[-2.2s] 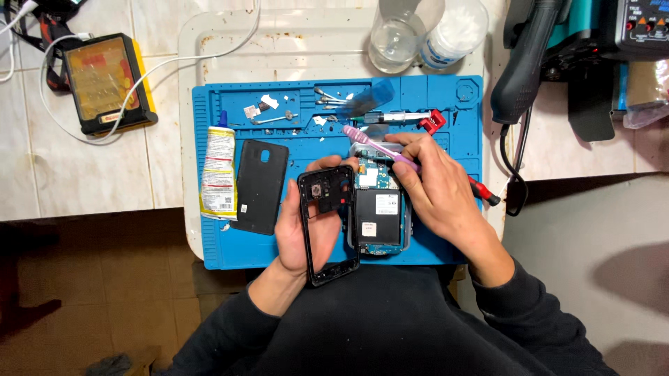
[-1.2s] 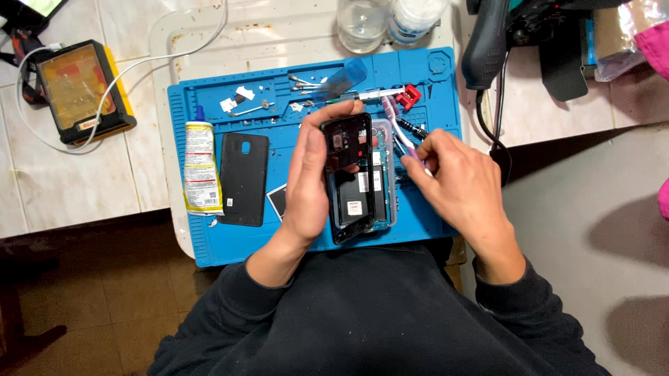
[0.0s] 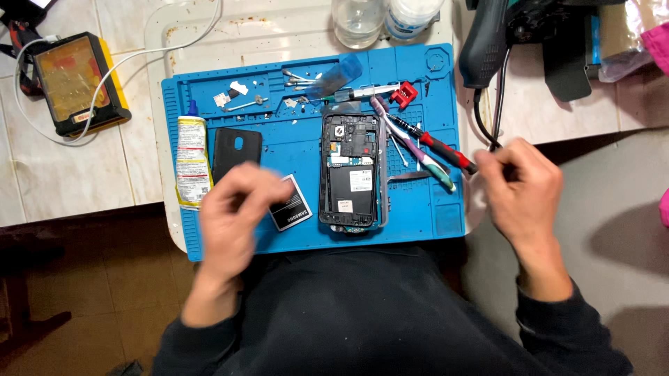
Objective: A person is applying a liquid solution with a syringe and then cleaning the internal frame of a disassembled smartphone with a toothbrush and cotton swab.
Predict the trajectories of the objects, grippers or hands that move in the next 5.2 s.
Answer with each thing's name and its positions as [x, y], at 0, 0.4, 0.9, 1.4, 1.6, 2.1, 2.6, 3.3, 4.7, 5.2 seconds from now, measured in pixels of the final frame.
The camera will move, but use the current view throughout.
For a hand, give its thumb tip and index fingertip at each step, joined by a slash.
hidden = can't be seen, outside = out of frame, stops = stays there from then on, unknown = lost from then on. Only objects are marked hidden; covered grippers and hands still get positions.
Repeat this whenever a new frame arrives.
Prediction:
left hand: [267, 193]/[276, 200] [228, 283]/[234, 268] [234, 268]/[241, 245] [227, 248]/[231, 228] [224, 237]/[227, 218] [227, 226]/[225, 206] [230, 254]/[229, 225] [238, 278]/[247, 283] [292, 60]/[302, 54] unknown
right hand: [480, 151]/[496, 179] [496, 191]/[486, 205] [481, 192]/[472, 200] [475, 198]/[465, 206] [477, 178]/[466, 187] [476, 173]/[462, 183] [488, 189]/[466, 187] [504, 198]/[520, 216] [328, 220]/[340, 212] [270, 181]/[266, 189]

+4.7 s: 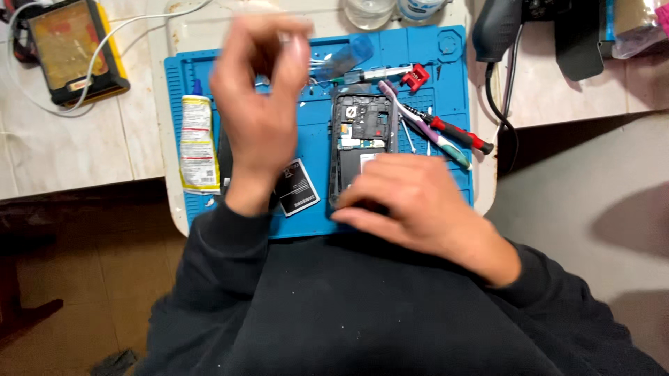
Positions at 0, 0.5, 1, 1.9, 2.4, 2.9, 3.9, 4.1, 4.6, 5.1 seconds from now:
right hand: [332, 213]/[344, 206] [272, 172]/[267, 180] [314, 209]/[309, 218] [319, 194]/[282, 192] [317, 237]/[292, 241] [323, 234]/[339, 214] [282, 217]/[278, 229] [264, 246]/[279, 217] [290, 260]/[307, 243] [274, 250]/[264, 241]

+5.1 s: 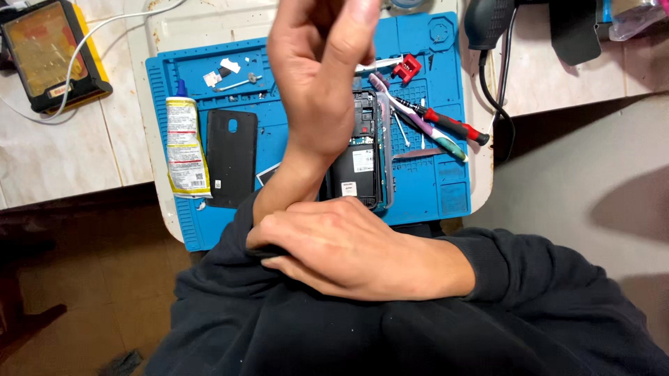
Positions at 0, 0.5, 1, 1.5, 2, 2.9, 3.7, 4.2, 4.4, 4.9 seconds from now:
black phone midframe: [358, 149] [358, 149] [349, 149] [343, 153] [312, 160] [318, 180] [320, 182] stops
white cotton swab: [401, 129] [401, 129] [401, 129] [399, 129] [419, 132] [351, 140] [359, 117] [369, 159] [376, 180] [358, 152]
left hand: [365, 7]/[364, 2] [331, 94]/[332, 91] [322, 134]/[308, 106] [315, 143]/[307, 94] [290, 144]/[275, 94] [287, 148]/[295, 85] [280, 136]/[327, 91] [281, 137]/[336, 95] [292, 139]/[337, 98] [302, 138]/[338, 97]
right hand: [269, 255]/[259, 246] [427, 131]/[432, 133] [411, 132]/[423, 134] [405, 132]/[421, 135] [444, 142]/[450, 146] [356, 159]/[361, 158] [379, 111]/[385, 106] [386, 158]/[394, 157] [392, 173]/[399, 173] [373, 144]/[401, 154]

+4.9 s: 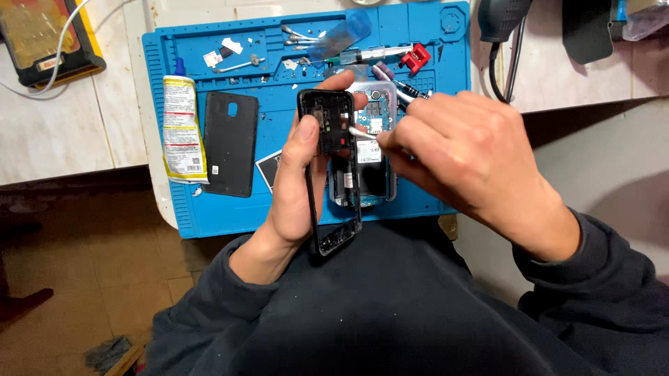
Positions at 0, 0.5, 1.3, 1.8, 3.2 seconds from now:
black phone midframe: [329, 171] [318, 153] [314, 138] [321, 140] [355, 161]
white cotton swab: [372, 136] [368, 205] [365, 201] [358, 208] [349, 142]
left hand: [308, 122]/[345, 82] [286, 106]/[330, 60] [267, 91]/[329, 38] [272, 90]/[340, 39] [313, 98]/[391, 72]
right hand: [379, 133]/[408, 145] [387, 213]/[400, 213] [383, 204]/[389, 198] [376, 206]/[381, 199] [357, 129]/[375, 134]

